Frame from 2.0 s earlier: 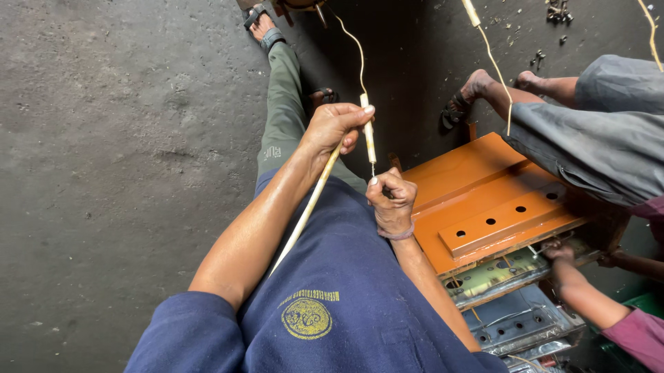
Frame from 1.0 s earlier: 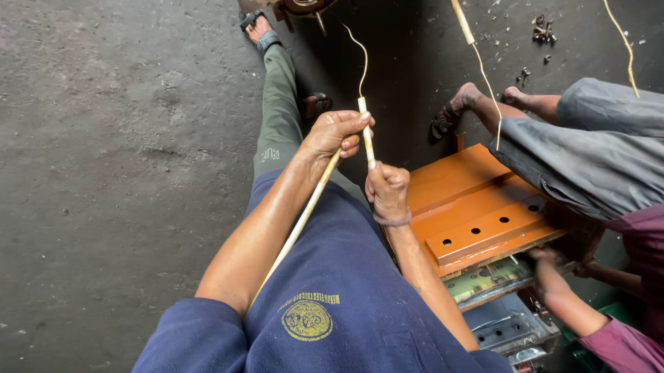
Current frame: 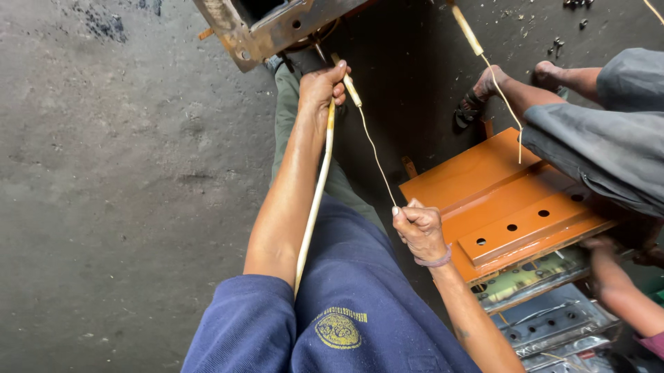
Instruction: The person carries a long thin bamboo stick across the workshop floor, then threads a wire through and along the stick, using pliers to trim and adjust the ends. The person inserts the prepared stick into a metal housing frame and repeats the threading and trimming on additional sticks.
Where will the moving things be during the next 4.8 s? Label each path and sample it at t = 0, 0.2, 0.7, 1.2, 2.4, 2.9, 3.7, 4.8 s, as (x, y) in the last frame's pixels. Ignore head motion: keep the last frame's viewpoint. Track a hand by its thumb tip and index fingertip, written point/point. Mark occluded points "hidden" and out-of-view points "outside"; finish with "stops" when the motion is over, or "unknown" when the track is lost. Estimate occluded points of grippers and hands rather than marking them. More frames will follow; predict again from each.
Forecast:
long pale yellow stick: (320, 192) (309, 182) (308, 194) (157, 215) (296, 274) outside outside (477, 369)
red-handled pliers: hidden hidden outside outside (280, 229) (326, 334) (384, 339) outside
short pale yellow sleeve: (350, 86) (326, 72) (328, 68) (303, 55) hidden hidden hidden hidden
thin wrapped lead wire: (375, 153) (362, 146) (357, 140) (352, 132) hidden hidden hidden hidden
left hand: (343, 62)/(347, 71) (324, 51)/(324, 57) (326, 55)/(333, 63) (122, 12)/(123, 22) (281, 336)/(321, 305) outside outside (496, 367)/(505, 361)
right hand: (393, 212)/(398, 233) (385, 212)/(393, 234) (375, 206)/(383, 229) (414, 184)/(412, 187) (305, 314)/(317, 298) (360, 369)/(358, 365) outside/(427, 371) outside

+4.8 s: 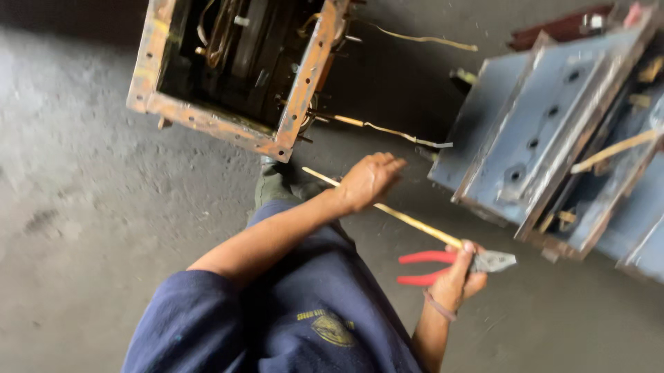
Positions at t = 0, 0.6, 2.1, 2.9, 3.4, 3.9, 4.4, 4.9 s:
long pale yellow stick: (389, 210) (438, 234) (414, 205) (386, 178) (375, 198) (345, 251) (312, 255) (301, 257)
red-handled pliers: (462, 264) (494, 244) (526, 216) (547, 187) (513, 167) (438, 210) (385, 222) (338, 242)
left hand: (399, 182)/(404, 163) (390, 46)/(390, 19) (479, 203)/(481, 188) (467, 142)/(462, 138) (438, 175)/(435, 169) (383, 207)/(378, 202) (362, 207)/(361, 207) (323, 236)/(335, 209)
right hand: (468, 245)/(465, 242) (514, 240)/(509, 247) (538, 195)/(518, 195) (516, 176)/(507, 177) (485, 158)/(485, 157) (431, 221)/(419, 208) (382, 229)/(370, 212) (344, 257)/(343, 246)

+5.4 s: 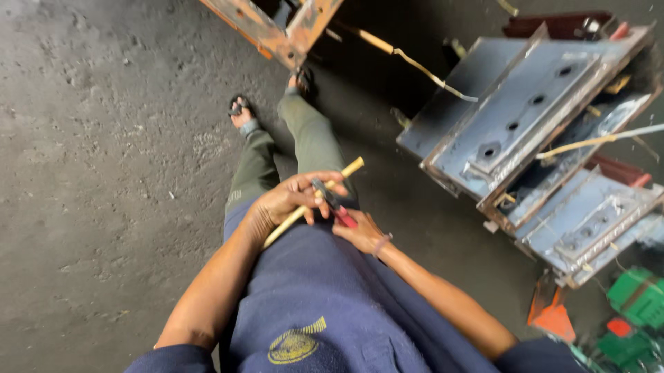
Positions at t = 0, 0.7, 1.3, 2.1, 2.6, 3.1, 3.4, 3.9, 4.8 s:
long pale yellow stick: (296, 214) (276, 210) (194, 241) (204, 217) (303, 180) (458, 131) (471, 140) (448, 131) (457, 124)
red-handled pliers: (336, 206) (321, 196) (264, 111) outside outside outside outside hidden hidden
short yellow sleeve: hidden hidden hidden (221, 96) (388, 92) (552, 81) (607, 70) (568, 52) (552, 8)
thin wrapped lead wire: (506, 6) (506, 6) (506, 6) (506, 6) (506, 6) (506, 6) (506, 6) (506, 6) outside
left hand: (319, 200)/(338, 175) (300, 191)/(316, 156) (157, 155)/(145, 125) (197, 102)/(208, 87) (359, 79)/(381, 88) (507, 81)/(505, 98) (531, 72)/(534, 73) (506, 9)/(502, 25) (505, 11)/(514, 14)
right hand: (336, 227)/(341, 224) (330, 221)/(332, 199) (286, 133)/(283, 109) (253, 34)/(232, 31) (389, 101)/(403, 84) (548, 65)/(546, 59) (596, 66)/(603, 58) (556, 44)/(564, 38) (534, 0)/(535, 7)

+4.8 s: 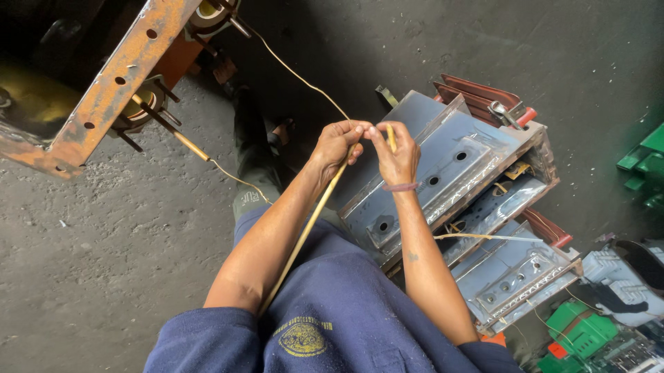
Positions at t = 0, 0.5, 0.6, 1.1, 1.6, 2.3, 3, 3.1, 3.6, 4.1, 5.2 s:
long pale yellow stick: (304, 233) (306, 225) (307, 227) (367, 176) (390, 179) (393, 183) (398, 177) (398, 176) (401, 156) (402, 151) (408, 147)
short yellow sleeve: (391, 138) (380, 121) (386, 115) (421, 77) (464, 30) (433, 24) (438, 19) (438, 18) outside outside outside
thin wrapped lead wire: (301, 79) (317, 79) (312, 72) (303, 60) stops
left hand: (360, 125)/(370, 129) (357, 129)/(362, 140) (364, 120)/(370, 127) outside/(440, 7) (417, 1)/(421, 10) (414, 6)/(417, 15) (420, 2)/(424, 12) (421, 5)/(424, 14) outside outside outside
right hand: (372, 130)/(380, 132) (368, 110)/(372, 115) (388, 99)/(384, 111) (462, 33)/(463, 36) (441, 21)/(444, 14) (430, 26)/(421, 28) (431, 28)/(432, 21) (431, 25)/(430, 19) outside outside outside/(433, 14)

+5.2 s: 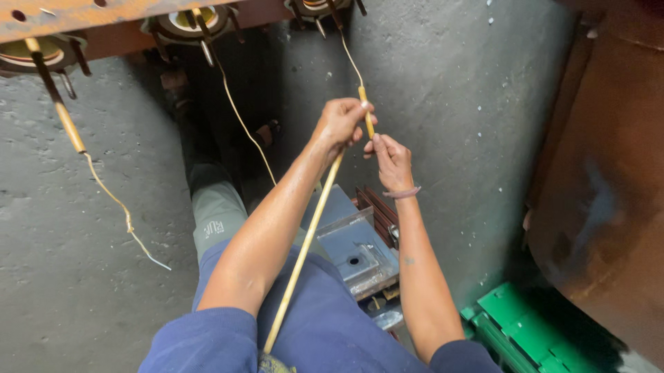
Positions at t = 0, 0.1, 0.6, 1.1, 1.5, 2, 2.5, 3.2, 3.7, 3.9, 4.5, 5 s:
long pale yellow stick: (307, 243) (305, 245) (351, 222) (332, 204) (300, 145) (240, 109) (71, 91) outside outside outside outside outside
short yellow sleeve: (366, 112) (362, 112) (349, 88) (353, 45) stops
thin wrapped lead wire: (355, 68) (354, 67) (353, 100) (368, 104) (380, 104) stops
left hand: (365, 103)/(371, 112) (367, 105)/(371, 117) (352, 74)/(354, 88) (303, 46)/(314, 53) (251, 13)/outside (231, 99)/(248, 100) (68, 105)/(91, 92) outside outside outside outside outside
right hand: (373, 136)/(367, 149) (367, 138)/(367, 153) (360, 149)/(367, 156) (388, 139)/(388, 147) (289, 108)/(279, 121) (250, 126)/(244, 140) (225, 185)/(228, 184) outside outside outside outside outside

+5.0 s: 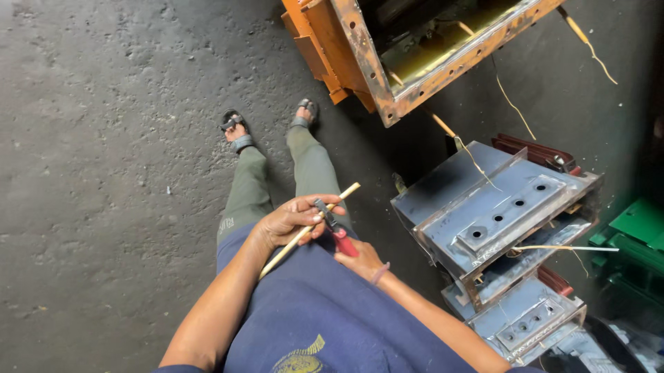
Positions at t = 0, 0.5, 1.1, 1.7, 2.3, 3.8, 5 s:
long pale yellow stick: (306, 230) (262, 226) (196, 231) (253, 239) (422, 226) (472, 211) (494, 203)
red-handled pliers: (336, 228) (302, 216) outside (365, 13) (365, 13) (365, 13) hidden
short yellow sleeve: hidden (292, 165) (199, 122) (310, 161) (512, 164) (509, 149) (517, 149)
thin wrapped lead wire: (513, 104) (513, 104) (513, 104) (513, 104) (513, 104) (495, 107) (511, 106)
left hand: (314, 217)/(334, 199) (282, 198)/(294, 171) (206, 152)/(204, 131) (290, 161)/(299, 155) (478, 150)/(482, 153) (501, 135)/(495, 145) (525, 134)/(523, 137)
right hand: (337, 255)/(340, 248) (308, 247)/(309, 230) (326, 21)/(357, 5) (327, 131)/(331, 121) (516, 153)/(499, 158) (502, 144)/(504, 149) (526, 142)/(507, 147)

